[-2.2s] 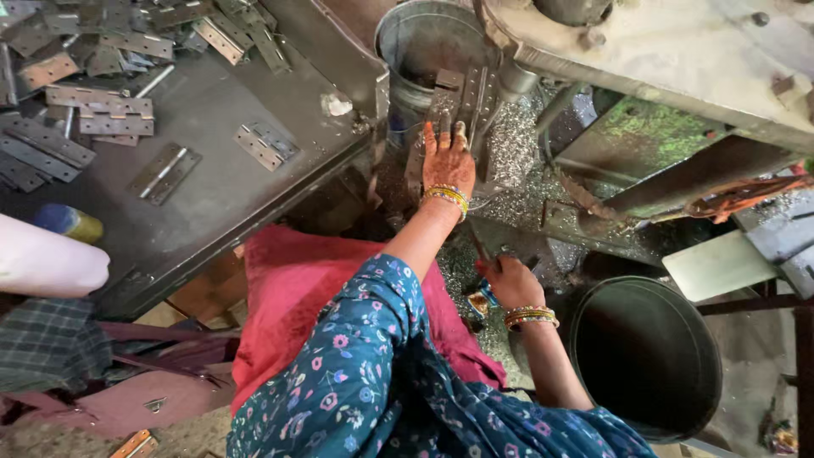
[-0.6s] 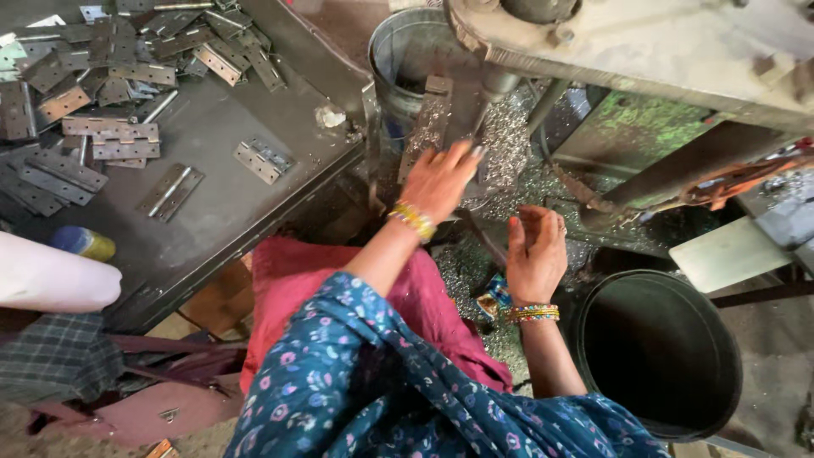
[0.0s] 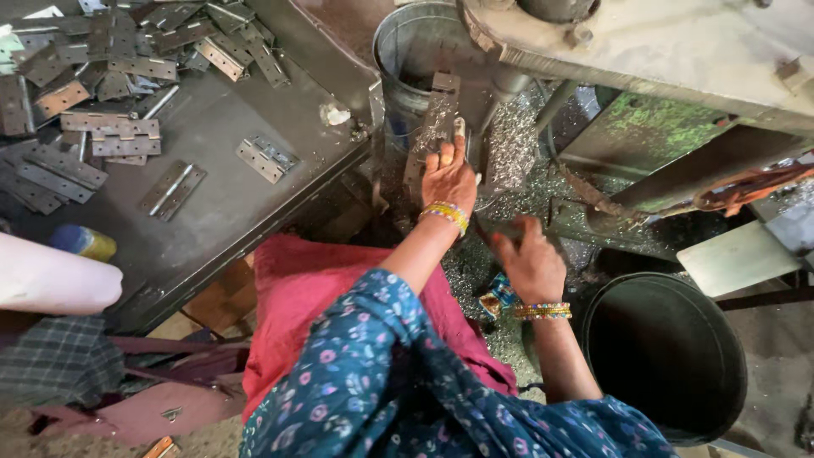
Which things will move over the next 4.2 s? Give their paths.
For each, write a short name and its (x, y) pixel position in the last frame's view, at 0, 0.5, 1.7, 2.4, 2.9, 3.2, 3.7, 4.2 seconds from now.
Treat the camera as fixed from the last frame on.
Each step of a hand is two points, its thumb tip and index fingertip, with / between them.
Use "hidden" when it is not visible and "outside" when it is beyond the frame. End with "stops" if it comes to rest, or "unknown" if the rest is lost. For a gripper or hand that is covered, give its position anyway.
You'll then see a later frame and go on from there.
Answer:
bent metal lever handle: (487, 238) (485, 243) (484, 255) (496, 260) (496, 260) (496, 260) (486, 248) (480, 256)
steel butt hinge: (468, 137) (467, 124) (475, 113) hidden hidden hidden hidden hidden
steel butt hinge: (266, 158) (266, 158) (266, 158) (266, 158) (293, 165) (411, 135) (470, 112) (473, 106)
left hand: (464, 169)/(459, 156) (471, 163)/(463, 159) (463, 157)/(457, 150) (329, 157)/(329, 147) (283, 144)/(267, 127) (402, 165)/(405, 160) (469, 174)/(460, 167) (468, 163)/(462, 154)
right hand: (502, 240)/(524, 229) (492, 272)/(505, 278) (480, 281)/(496, 274) (534, 239)/(545, 236) (533, 227)/(545, 223) (521, 234)/(532, 231) (487, 267)/(500, 264) (483, 279)/(491, 285)

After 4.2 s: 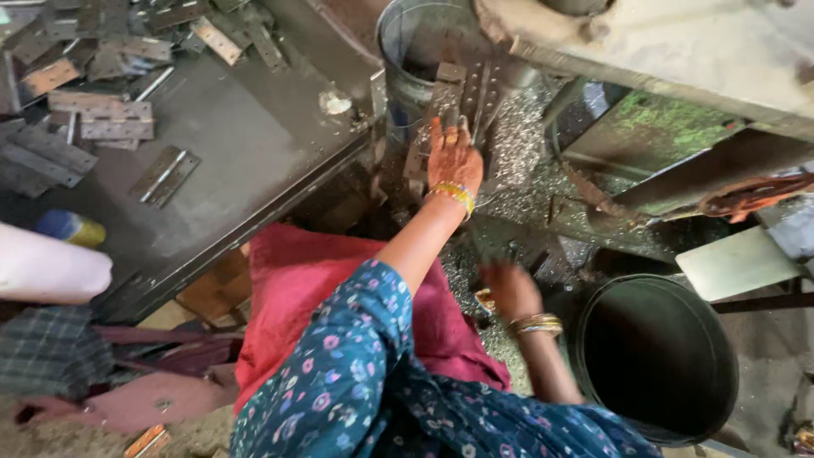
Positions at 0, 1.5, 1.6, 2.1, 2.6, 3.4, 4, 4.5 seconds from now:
bent metal lever handle: (478, 252) (479, 257) (481, 247) (481, 243) (496, 251) (480, 259) (479, 243) (476, 258)
steel butt hinge: (477, 99) (485, 108) (484, 105) (476, 112) (475, 112) (466, 136) (468, 125) (473, 112)
left hand: (470, 157)/(464, 149) (469, 135)/(468, 116) (468, 133)/(468, 112) (475, 149)/(464, 135) (493, 153)/(483, 159) (467, 167)/(459, 153) (468, 157)/(461, 147) (468, 144)/(464, 127)
right hand: (480, 276)/(488, 282) (472, 270)/(487, 284) (481, 266)/(494, 278) (495, 254)/(514, 250) (518, 228)/(528, 224) (473, 276)/(491, 280) (483, 267)/(491, 279) (481, 277)/(490, 283)

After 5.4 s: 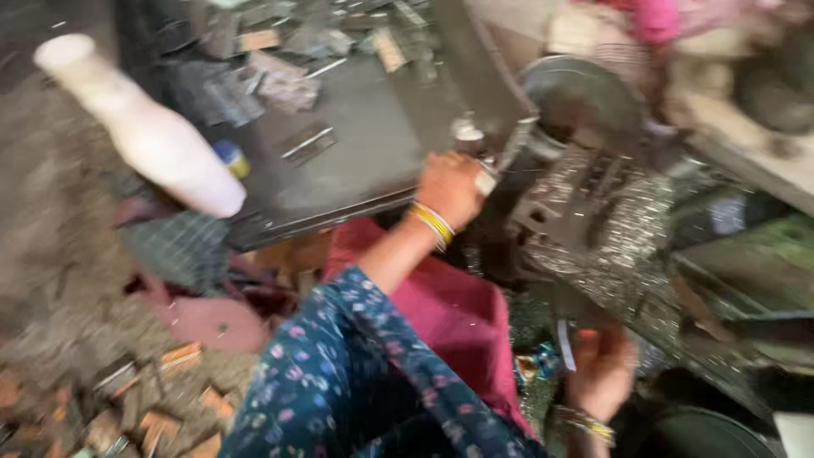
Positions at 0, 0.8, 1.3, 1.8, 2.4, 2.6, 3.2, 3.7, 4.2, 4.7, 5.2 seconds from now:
bent metal lever handle: (563, 337) (563, 337) (563, 337) (565, 320) (539, 326) (549, 308) (536, 323) (537, 320) (536, 326) (570, 309) (570, 309)
dark steel butt hinge: (308, 144) (368, 152) (353, 141) (598, 190) (606, 176) (604, 171) (613, 168) (606, 166) (606, 176) (598, 198) (571, 215)
left hand: (470, 193)/(470, 183) (376, 164)/(361, 145) (349, 145)/(355, 129) (561, 257)/(566, 236) (565, 232)/(564, 211) (569, 224)/(564, 208) (567, 217)/(571, 198) (570, 208)/(574, 190) (579, 195)/(584, 175) (571, 233)/(572, 216) (546, 250)/(535, 238)
right hand: (608, 334)/(603, 328) (602, 318)/(612, 319) (580, 315)/(589, 317) (564, 324)/(575, 330) (519, 349)/(526, 344) (542, 336)/(555, 349) (525, 335)/(538, 351) (524, 345)/(526, 344) (520, 342)/(530, 356) (601, 298)/(620, 296) (596, 299)/(607, 300)

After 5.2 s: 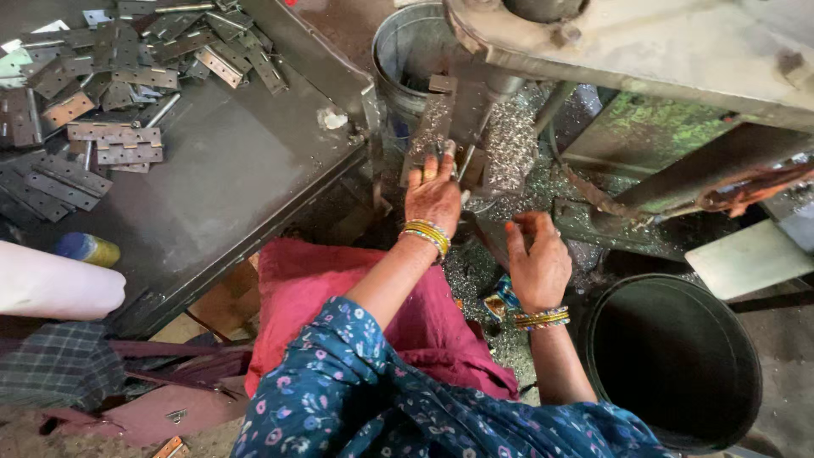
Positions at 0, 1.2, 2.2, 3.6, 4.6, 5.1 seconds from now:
dark steel butt hinge: (458, 159) (468, 123) hidden hidden hidden hidden
steel butt hinge: hidden hidden hidden hidden (403, 157) (471, 124)
left hand: (459, 197)/(446, 191) (464, 148)/(459, 135) (312, 151)/(306, 149) (185, 162)/(164, 165) (371, 162)/(382, 152) (465, 181)/(457, 182)
right hand: (509, 225)/(519, 222) (490, 275)/(503, 286) (552, 236)/(561, 235) (584, 208)/(595, 210) (494, 262)/(508, 256) (483, 264)/(506, 253)

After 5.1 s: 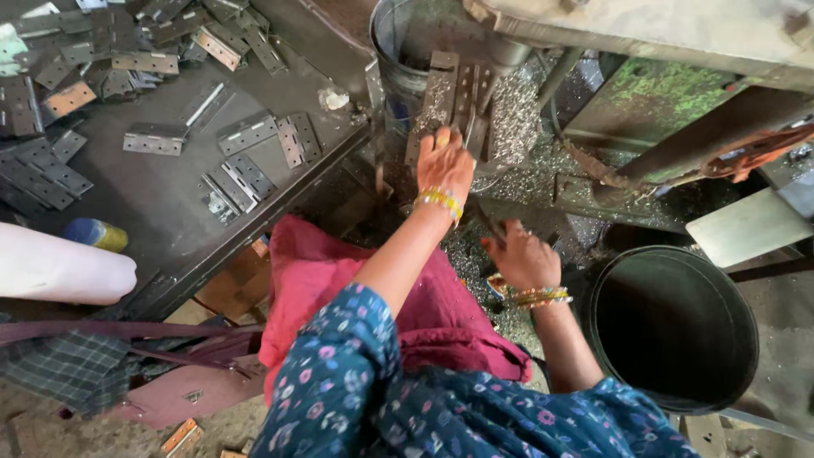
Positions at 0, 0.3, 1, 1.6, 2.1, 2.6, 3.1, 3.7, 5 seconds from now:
bent metal lever handle: (491, 226) (486, 246) (493, 225) (489, 240) (489, 241) (487, 235) (493, 220) (493, 220) (492, 230)
steel butt hinge: (472, 102) (477, 88) (478, 77) (480, 101) (478, 94) (478, 93) (473, 92) (468, 113) (478, 89)
left hand: (467, 161)/(459, 161) (472, 151)/(463, 149) (470, 132)/(464, 123) (468, 134)/(462, 117) (469, 129)/(467, 109) (470, 120)/(468, 100) (485, 132)/(480, 120) (473, 147)/(463, 141) (465, 125)/(461, 112)
right hand: (487, 242)/(510, 231) (477, 269)/(495, 267) (498, 249)/(520, 265) (486, 260)/(503, 270) (489, 265)/(504, 269) (492, 259)/(515, 254) (515, 203)/(525, 203) (501, 227)/(521, 219) (500, 265)/(510, 266)

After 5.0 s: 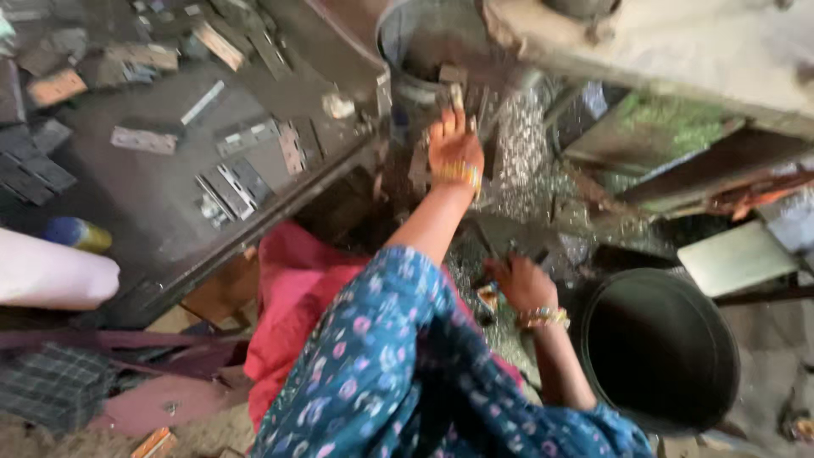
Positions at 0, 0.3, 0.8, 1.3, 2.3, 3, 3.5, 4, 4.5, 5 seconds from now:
bent metal lever handle: (487, 244) (483, 258) (494, 247) (494, 247) (478, 261) (480, 248) (480, 259) (477, 259) (487, 243) (489, 247)
steel butt hinge: (299, 146) (299, 146) (295, 128) (297, 153) (480, 106) (481, 95) (482, 102) (477, 106) (467, 129) (466, 154)
left hand: (466, 139)/(462, 125) (472, 135)/(469, 118) (312, 122)/(297, 105) (292, 168)/(297, 156) (476, 166)/(462, 144) (465, 155)/(467, 133) (473, 144)/(468, 124) (473, 133)/(472, 112) (463, 176)/(466, 152) (479, 188)/(459, 170)
right hand: (493, 280)/(503, 281) (474, 289)/(476, 283) (524, 229)/(537, 225) (504, 247)/(513, 248) (473, 276)/(489, 283) (480, 273)/(494, 281) (477, 276)/(492, 283) (470, 280)/(486, 292) (504, 237)/(513, 237) (504, 243)/(513, 242)

